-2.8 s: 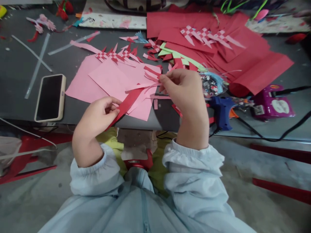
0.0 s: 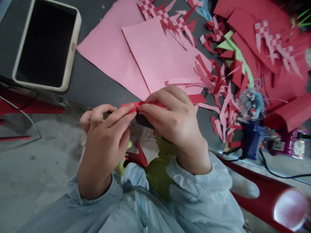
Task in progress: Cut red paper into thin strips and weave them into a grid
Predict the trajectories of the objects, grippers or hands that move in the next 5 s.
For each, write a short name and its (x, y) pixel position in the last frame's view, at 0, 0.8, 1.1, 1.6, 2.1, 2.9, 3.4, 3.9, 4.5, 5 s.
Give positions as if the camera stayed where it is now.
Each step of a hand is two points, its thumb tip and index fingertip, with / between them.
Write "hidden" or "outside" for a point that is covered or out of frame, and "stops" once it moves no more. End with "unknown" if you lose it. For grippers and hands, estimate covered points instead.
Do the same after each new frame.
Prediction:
long red paper strip: (158, 104) (135, 105) (151, 104) (153, 101) (154, 100) (150, 102) (148, 102) (143, 105) stops
left hand: (126, 127)/(140, 113) (119, 124)/(136, 111) (117, 123)/(133, 108) (116, 124)/(133, 108) (114, 123)/(130, 111) (114, 125)/(127, 110) (115, 123)/(128, 108) (114, 122)/(126, 108) stops
right hand: (147, 109)/(138, 113) (137, 105)/(141, 109) (135, 103)/(142, 108) (133, 103)/(141, 109) (134, 103)/(142, 107) (132, 103)/(137, 108) (131, 102)/(134, 109) (130, 105)/(131, 109) stops

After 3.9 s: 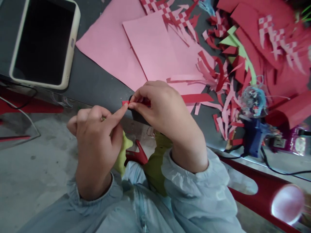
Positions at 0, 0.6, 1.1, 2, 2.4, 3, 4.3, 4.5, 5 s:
left hand: (115, 120)/(127, 107) (114, 122)/(127, 108) (114, 122)/(126, 109) (114, 122)/(126, 108) (115, 124)/(131, 119) (115, 124)/(125, 107) stops

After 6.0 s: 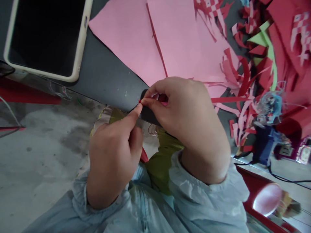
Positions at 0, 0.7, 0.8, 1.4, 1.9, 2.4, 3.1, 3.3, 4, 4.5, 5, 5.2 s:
long red paper strip: (164, 103) (153, 102) (152, 102) (153, 102) (152, 102) (152, 101) (151, 101) (151, 101) (155, 102) (167, 102) (189, 104) (190, 105)
left hand: (129, 126)/(142, 106) (127, 128)/(139, 108) (128, 127)/(140, 107) (137, 128)/(147, 104) (135, 127)/(145, 103) (135, 127)/(145, 102) (135, 126)/(138, 103) (133, 126)/(138, 103) (139, 127)/(148, 105) (137, 127)/(146, 105) (140, 125)/(147, 104) (147, 127)/(156, 105)
right hand: (148, 98)/(142, 104) (156, 101)/(159, 104) (157, 101)/(159, 103) (155, 99)/(158, 102) (155, 98)/(158, 102) (156, 99)/(157, 103) (156, 99)/(157, 104) (158, 98)/(156, 104) (161, 100)/(161, 103) (172, 102)/(174, 106) (175, 101)/(173, 106) (175, 101)/(173, 106)

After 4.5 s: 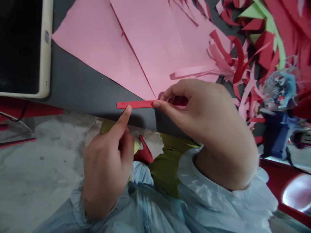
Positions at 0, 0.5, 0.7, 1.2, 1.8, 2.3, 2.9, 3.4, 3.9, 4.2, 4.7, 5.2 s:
long red paper strip: (151, 104) (173, 103) (175, 104) (149, 107) (149, 112) (152, 111) (180, 109) (187, 110) (199, 114) (194, 116) stops
left hand: (122, 133)/(129, 110) (125, 131)/(130, 108) (132, 132)/(139, 108) (144, 144)/(157, 121) (133, 145)/(139, 122) (133, 144)/(136, 118) (140, 143)/(138, 113) (144, 138)/(151, 115) (151, 140)/(152, 112) (153, 139)/(152, 112) (150, 139)/(160, 115) (150, 138)/(165, 117)
right hand: (157, 103)/(160, 106) (159, 101)/(159, 107) (159, 101)/(159, 106) (160, 105)/(159, 109) (160, 110)/(161, 114) (157, 109)/(163, 116) (158, 109)/(164, 115) (163, 111)/(168, 114) (174, 111)/(176, 117) (174, 112)/(175, 118) stops

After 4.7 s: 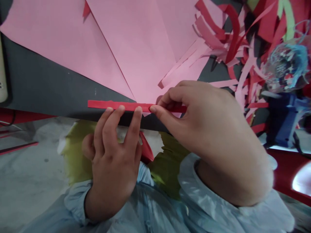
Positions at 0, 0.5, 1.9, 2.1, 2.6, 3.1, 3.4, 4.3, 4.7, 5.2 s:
long red paper strip: (177, 109) (177, 110) (167, 108) (166, 108) (166, 107) (176, 108) (181, 108) (172, 106) stops
left hand: (135, 138)/(141, 112) (136, 137)/(147, 114) (150, 137)/(147, 109) (150, 136)/(148, 108) (146, 134)/(161, 113) (148, 135)/(162, 113) (152, 137)/(163, 112) (155, 136)/(160, 108) (155, 136)/(158, 108) (155, 134)/(173, 111)
right hand: (159, 106)/(160, 114) (157, 107)/(161, 115) (178, 107)/(179, 115) (179, 107)/(179, 115) (174, 107)/(178, 114) (185, 109)/(190, 116) (188, 107)/(196, 116) (180, 105)/(182, 110) (179, 105)/(180, 110) (183, 104)/(184, 111)

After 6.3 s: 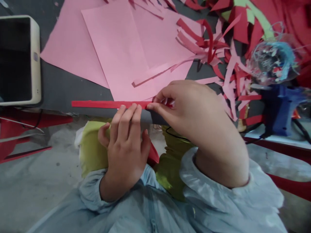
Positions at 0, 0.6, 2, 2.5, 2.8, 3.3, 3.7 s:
long red paper strip: (146, 105) (160, 105) (164, 104) (163, 104) (162, 105) (159, 105) (156, 104)
left hand: (145, 130)/(142, 107) (144, 130)/(149, 107) (154, 132)/(158, 108) (154, 132)/(157, 107) (154, 132)/(158, 107) (154, 132)/(157, 107) (154, 129)/(165, 108)
right hand: (154, 102)/(156, 107) (171, 103)/(171, 110) (177, 103)/(177, 110) (174, 100)/(171, 107) (174, 101)/(172, 107) (169, 101)/(168, 107) (188, 100)/(187, 104)

